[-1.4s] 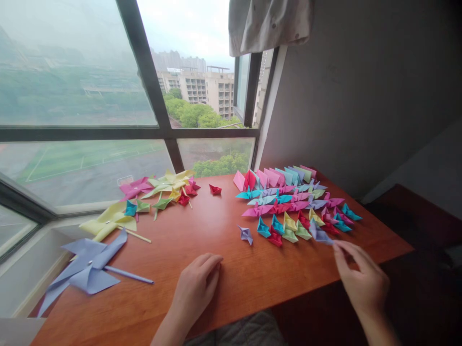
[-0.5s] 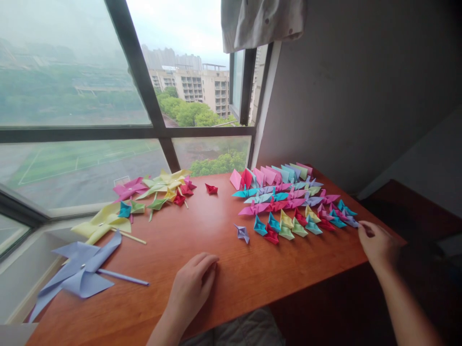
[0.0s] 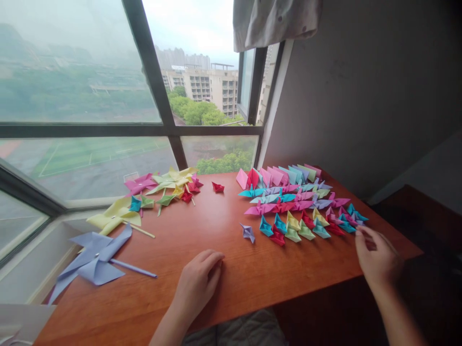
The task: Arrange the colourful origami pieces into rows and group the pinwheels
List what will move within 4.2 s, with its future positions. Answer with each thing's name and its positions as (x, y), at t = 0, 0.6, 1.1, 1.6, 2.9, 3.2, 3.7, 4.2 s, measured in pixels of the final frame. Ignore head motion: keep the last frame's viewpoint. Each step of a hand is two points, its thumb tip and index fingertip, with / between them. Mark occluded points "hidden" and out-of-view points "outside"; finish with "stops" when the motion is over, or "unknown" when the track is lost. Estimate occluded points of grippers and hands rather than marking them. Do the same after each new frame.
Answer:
light green paper boat: (165, 201) (165, 201) (165, 201) (165, 201) (231, 254) (229, 259) (258, 250) (273, 251)
left hand: (217, 263)/(225, 261) (202, 253)/(209, 251) (154, 205)/(153, 200) (158, 205)/(161, 202) (217, 251)/(224, 256) (217, 252)/(225, 254) (213, 247)/(223, 243) (213, 246)/(222, 244)
right hand: (356, 234)/(356, 228) (252, 257)/(243, 253) (254, 255)/(245, 250) (254, 254)/(245, 249) (248, 255)/(242, 249) (242, 262)/(238, 264) (269, 264)/(265, 265) (280, 262)/(277, 261)

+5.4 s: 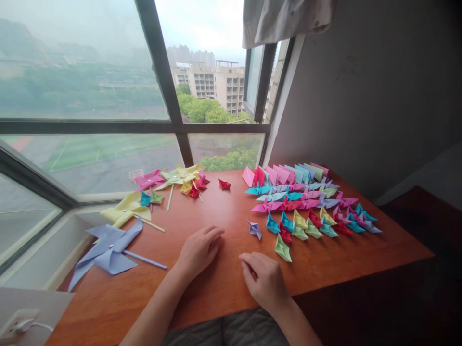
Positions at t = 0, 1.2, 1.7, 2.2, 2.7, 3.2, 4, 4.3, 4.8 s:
yellow paper boat: (186, 188) (188, 189) (234, 258) (229, 256) (302, 242) (299, 245) stops
left hand: (218, 239)/(225, 235) (185, 197)/(186, 197) (222, 261)/(229, 264) (218, 256)/(226, 244) (220, 256)/(227, 254) (221, 255)/(228, 255) (219, 249)/(227, 246) (218, 208)/(223, 203) (230, 187)/(229, 186)
right hand: (249, 263)/(240, 260) (244, 256)/(236, 255) (244, 256)/(238, 250) (242, 258)/(237, 260) (311, 256)/(309, 253) (307, 257)/(305, 253) (260, 267)/(252, 262) (236, 262)/(229, 263) (237, 261)/(230, 262)

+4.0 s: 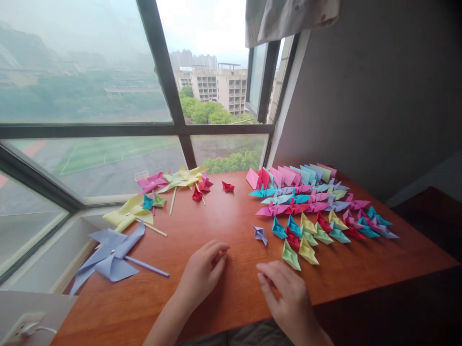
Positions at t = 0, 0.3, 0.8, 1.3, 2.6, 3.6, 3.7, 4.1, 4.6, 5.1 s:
red paper boat: (228, 187) (228, 187) hidden hidden (231, 263) (329, 252) (325, 252) stops
left hand: (223, 255)/(231, 252) (222, 211)/(226, 206) (234, 189)/(232, 188) (233, 192)/(229, 187) (219, 261)/(226, 262) (220, 260)/(228, 254) stops
right hand: (267, 276)/(258, 270) (241, 269)/(233, 270) (242, 268)/(235, 270) (243, 267)/(235, 268) (244, 266)/(235, 267) (337, 269)/(337, 261) (333, 267)/(333, 260) (327, 259)/(327, 251) (332, 261)/(333, 253) (253, 275)/(242, 269)

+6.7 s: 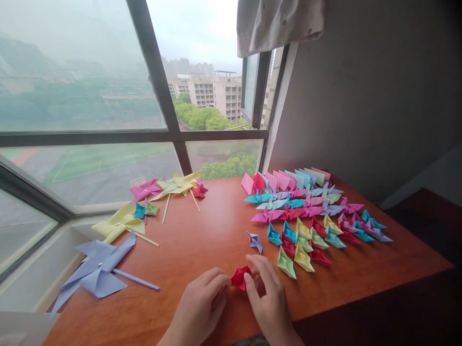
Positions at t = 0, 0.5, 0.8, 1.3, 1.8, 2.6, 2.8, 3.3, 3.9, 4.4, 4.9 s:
red paper boat: (240, 279) (228, 281) (230, 279) (339, 258) (340, 257) (335, 255) stops
red paper boat: (198, 192) (198, 192) (198, 192) (198, 192) (198, 192) (198, 192) (198, 192) (198, 192) (198, 192) (198, 192) (205, 204)
left hand: (224, 288)/(233, 292) (216, 279)/(224, 277) (214, 275)/(221, 265) (216, 277)/(224, 270) (216, 277)/(224, 271) (218, 274)/(223, 263) (217, 275)/(223, 262) (218, 276)/(225, 266) (207, 228)/(210, 219) (203, 198)/(198, 194) unknown
right hand: (251, 275)/(247, 261) (245, 281)/(237, 283) (250, 285)/(241, 285) (361, 277)/(359, 269) (355, 269)/(355, 264) (344, 263)/(344, 259) (346, 261)/(348, 256) (276, 273)/(269, 262) (242, 277)/(232, 274) (241, 276)/(233, 278) (241, 277)/(233, 279)

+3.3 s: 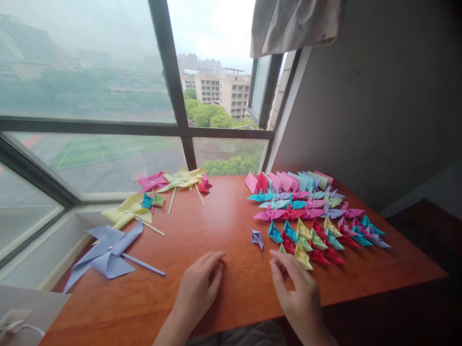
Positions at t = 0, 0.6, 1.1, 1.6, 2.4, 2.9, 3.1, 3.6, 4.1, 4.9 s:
red paper boat: (204, 188) (204, 188) (204, 188) (211, 199) (229, 226) (236, 265) (234, 261) (233, 259) (235, 260) (350, 255)
left hand: (220, 266)/(227, 257) (211, 222)/(214, 213) (208, 193)/(203, 189) unknown
right hand: (277, 266)/(271, 256) (243, 269)/(234, 265) (242, 268)/(234, 269) (242, 269)/(234, 270) (249, 263)/(241, 255) (252, 263)/(247, 247) (250, 265)/(243, 254) (249, 266)/(240, 262) (250, 264)/(242, 260) (361, 270)/(359, 262)

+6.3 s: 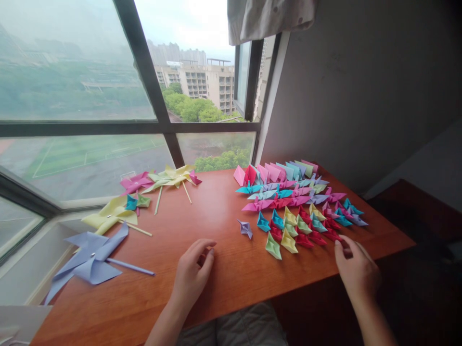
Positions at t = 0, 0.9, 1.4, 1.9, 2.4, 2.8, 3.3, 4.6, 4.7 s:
magenta paper boat: (196, 179) (196, 179) (196, 179) (197, 181) (201, 200) (221, 251) (219, 258) (350, 234) (349, 233)
left hand: (213, 251)/(217, 247) (202, 212)/(207, 208) (192, 175)/(192, 171) (196, 178)/(196, 175) (198, 200)/(199, 197) (217, 251)/(219, 247) (217, 256)/(218, 253) (218, 257)/(220, 257) (219, 258)/(221, 257)
right hand: (339, 244)/(340, 238) (228, 266)/(216, 264) (228, 265)/(218, 266) (228, 264)/(219, 264) (229, 260)/(221, 258) (229, 259)/(226, 248) (230, 259)/(223, 259) (362, 241)/(364, 239) (360, 241)/(361, 239)

